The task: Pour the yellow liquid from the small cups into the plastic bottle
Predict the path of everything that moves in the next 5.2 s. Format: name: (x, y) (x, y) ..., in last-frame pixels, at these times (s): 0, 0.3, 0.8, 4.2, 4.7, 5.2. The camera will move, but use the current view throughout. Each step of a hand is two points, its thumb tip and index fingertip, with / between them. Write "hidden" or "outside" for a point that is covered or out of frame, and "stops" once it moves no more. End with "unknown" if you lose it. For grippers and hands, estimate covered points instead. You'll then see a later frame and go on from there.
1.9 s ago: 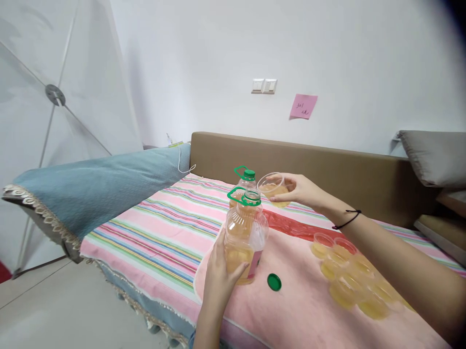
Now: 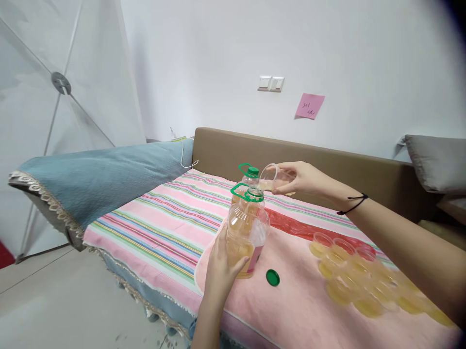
small clear plastic cup: (276, 179) (275, 178) (273, 175) outside outside hidden
right hand: (273, 191)/(265, 175) (274, 190)/(265, 175) (269, 187)/(259, 172) outside outside (417, 308)/(410, 297)

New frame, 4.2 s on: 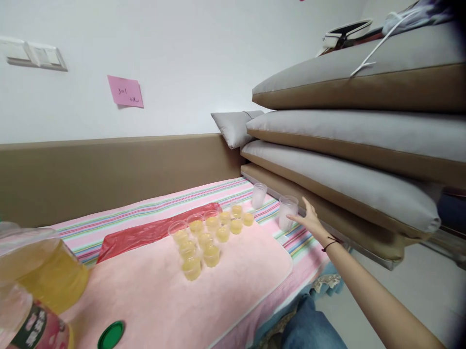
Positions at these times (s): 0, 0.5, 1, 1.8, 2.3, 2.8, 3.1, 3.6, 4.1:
small clear plastic cup: (211, 254) (211, 254) (211, 254) (218, 263) (215, 258) stops
right hand: (288, 214)/(300, 198) (291, 204)/(295, 200) (229, 253)/(229, 245) (213, 271)/(218, 252) (208, 268)/(214, 244) (212, 265)/(212, 244) (211, 265)/(212, 245) stops

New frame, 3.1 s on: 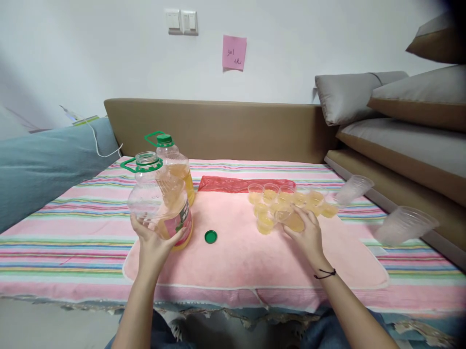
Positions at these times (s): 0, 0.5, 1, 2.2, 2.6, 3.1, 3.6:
small clear plastic cup: (289, 218) (289, 218) (291, 218) (293, 218) (304, 211) (298, 204) (296, 201)
right hand: (285, 222)/(289, 207) (286, 221)/(288, 206) (288, 221)/(288, 205) (285, 220)/(294, 207) (296, 213)/(308, 201) (294, 208)/(299, 192) (296, 206)/(293, 189)

